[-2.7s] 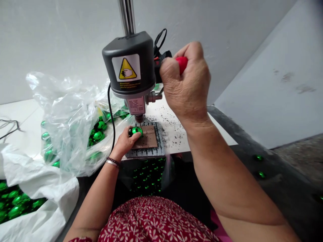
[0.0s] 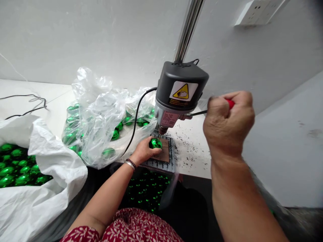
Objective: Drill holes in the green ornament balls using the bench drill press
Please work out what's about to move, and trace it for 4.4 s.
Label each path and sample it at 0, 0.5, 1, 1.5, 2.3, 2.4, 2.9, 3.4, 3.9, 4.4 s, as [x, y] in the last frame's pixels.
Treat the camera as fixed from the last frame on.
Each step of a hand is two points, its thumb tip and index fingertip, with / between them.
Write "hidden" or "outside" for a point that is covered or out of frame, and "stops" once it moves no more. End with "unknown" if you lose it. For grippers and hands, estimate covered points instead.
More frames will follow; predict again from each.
drill press lever with red knob: [228, 105] [228, 101] [228, 102] [226, 102] [226, 102] [227, 103] [227, 103] [225, 119] [220, 128] [213, 138]
green ornament ball: [108, 153] [110, 152] [111, 150] [129, 131] [152, 141] [153, 141] [158, 144] stops
left hand: [159, 150]/[157, 144] [121, 134]/[127, 130] [108, 155]/[112, 154] [130, 128]/[131, 123] [157, 141]/[151, 136] [159, 142]/[153, 136] [161, 149]/[159, 140] stops
right hand: [216, 99]/[214, 105] [219, 97]/[214, 99] [214, 95]/[213, 98] [214, 92]/[213, 99] [212, 94]/[217, 99] [209, 94]/[218, 98] [208, 94]/[217, 100] [211, 110]/[215, 115] [208, 118]/[210, 122] [203, 128]/[204, 131]

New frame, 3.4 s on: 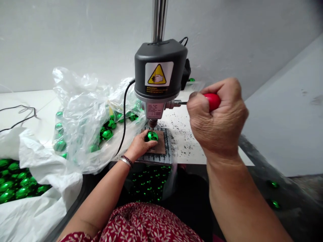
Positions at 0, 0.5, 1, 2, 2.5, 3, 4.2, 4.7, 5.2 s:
drill press lever with red knob: [211, 101] [207, 113] [201, 125] [215, 83] [212, 86] [210, 91] hidden hidden [215, 98]
green ornament ball: [152, 137] [152, 137] [152, 138] [154, 171] hidden hidden hidden hidden hidden
clear plastic bag of green balls: [96, 122] [96, 122] [96, 122] [96, 122] [103, 122] [102, 113] [101, 117] [99, 115] [99, 118]
left hand: [156, 142]/[154, 134] [156, 142]/[153, 135] [155, 143]/[152, 133] [148, 167]/[147, 149] [81, 136]/[49, 130] [64, 107]/[66, 102] [106, 159]/[111, 137] [98, 148]/[108, 141] [107, 142]/[109, 139]
right hand: [195, 93]/[200, 99] [193, 104]/[197, 108] [190, 116]/[192, 119] [195, 75]/[199, 84] [193, 82]/[198, 86] [191, 81]/[200, 91] unknown

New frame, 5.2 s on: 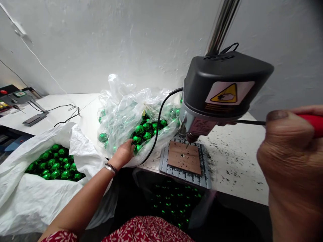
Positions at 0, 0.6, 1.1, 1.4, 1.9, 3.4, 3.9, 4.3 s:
drill press lever with red knob: [311, 124] [311, 126] [303, 74] [301, 70] [298, 68] [297, 147] [284, 161] [270, 167]
green ornament ball: [132, 147] [141, 145] [169, 155] [172, 152] [177, 149] [184, 152] stops
left hand: [135, 147]/[136, 144] [142, 147]/[142, 137] [171, 152]/[168, 153] [179, 152]/[170, 147] [183, 151]/[174, 144] [188, 160]/[184, 149] stops
right hand: [275, 115]/[276, 115] [273, 112]/[277, 118] [272, 71]/[279, 83] [272, 68]/[289, 79] [270, 63]/[288, 75] [272, 132]/[276, 139] [262, 145]/[262, 152] [252, 153]/[252, 158]

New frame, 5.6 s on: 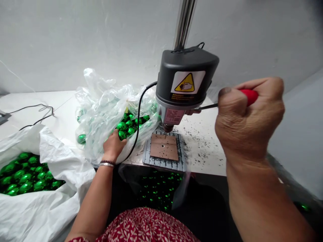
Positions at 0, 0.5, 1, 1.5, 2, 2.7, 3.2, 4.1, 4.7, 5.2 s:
drill press lever with red knob: [247, 97] [245, 96] [245, 97] [245, 100] [242, 101] [245, 108] [236, 129] [238, 121] [248, 90] [248, 90]
green ornament ball: [121, 135] [153, 142] [153, 140] [155, 142] [160, 142] [164, 142] [165, 143] [164, 142] hidden hidden
left hand: [125, 139]/[121, 132] [153, 138]/[151, 141] [152, 134]/[153, 139] [158, 142]/[155, 137] [163, 146]/[161, 137] [168, 149]/[163, 134] [167, 149]/[167, 138] [168, 149]/[166, 140] [129, 134]/[132, 131] [127, 139]/[124, 131]
right hand: [225, 84]/[229, 93] [222, 86]/[229, 94] [226, 88]/[228, 94] [229, 87]/[229, 95] [229, 87]/[224, 96] [222, 97]/[228, 103] [220, 119]/[223, 124] [220, 112]/[221, 116] [223, 83]/[227, 91] [223, 84]/[229, 91]

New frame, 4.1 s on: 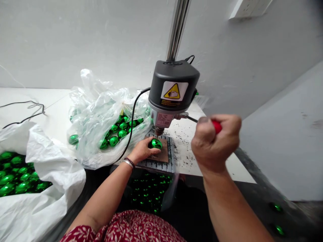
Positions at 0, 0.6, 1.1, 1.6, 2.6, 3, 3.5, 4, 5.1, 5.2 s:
drill press lever with red knob: [216, 126] [224, 101] [223, 101] [222, 102] [221, 106] [217, 124] [211, 134] [205, 143] [223, 106] [223, 107]
green ornament ball: hidden hidden [115, 135] [145, 145] [155, 145] [156, 144] [156, 144] [156, 145] hidden hidden
left hand: [159, 151]/[158, 143] [122, 136]/[125, 133] [121, 140]/[118, 132] [145, 141]/[146, 144] [158, 150]/[156, 140] [158, 150]/[155, 140] [158, 149]/[155, 140] [158, 150]/[156, 141] [116, 135]/[118, 130] [115, 137]/[117, 130]
right hand: [201, 118]/[203, 122] [204, 94]/[208, 100] [205, 94]/[210, 101] [205, 94]/[210, 99] [203, 96]/[209, 101] [202, 114]/[206, 120] [199, 125]/[200, 129] [194, 135]/[194, 136] [206, 100]/[208, 104] [205, 100]/[208, 104]

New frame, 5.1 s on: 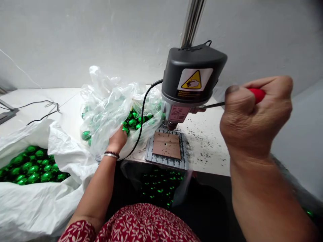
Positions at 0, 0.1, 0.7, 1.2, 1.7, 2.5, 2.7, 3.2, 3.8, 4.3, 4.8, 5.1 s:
drill press lever with red knob: [255, 95] [256, 97] [255, 98] [251, 99] [252, 100] [252, 102] [250, 107] [243, 124] [230, 139] [251, 97] [256, 92] [257, 94]
green ornament ball: [125, 131] [125, 130] [142, 138] [160, 146] [158, 142] [167, 141] [167, 141] [167, 141] [167, 141] [166, 142] [165, 167] hidden
left hand: [126, 132]/[127, 126] [125, 133]/[127, 127] [140, 137]/[143, 134] [162, 144]/[159, 137] [163, 139]/[159, 137] [171, 145]/[166, 133] [172, 146]/[169, 135] [173, 146]/[169, 137] [172, 147]/[169, 137] [171, 149]/[168, 140] [168, 179]/[167, 160] [145, 151]/[149, 147]
right hand: [232, 89]/[233, 94] [231, 90]/[234, 94] [230, 89]/[234, 95] [232, 88]/[234, 95] [234, 87]/[235, 95] [236, 88]/[232, 96] [229, 94]/[233, 101] [226, 112]/[228, 119] [215, 130]/[216, 131] [231, 92]/[232, 99] [229, 85]/[237, 92] [226, 86]/[232, 92]

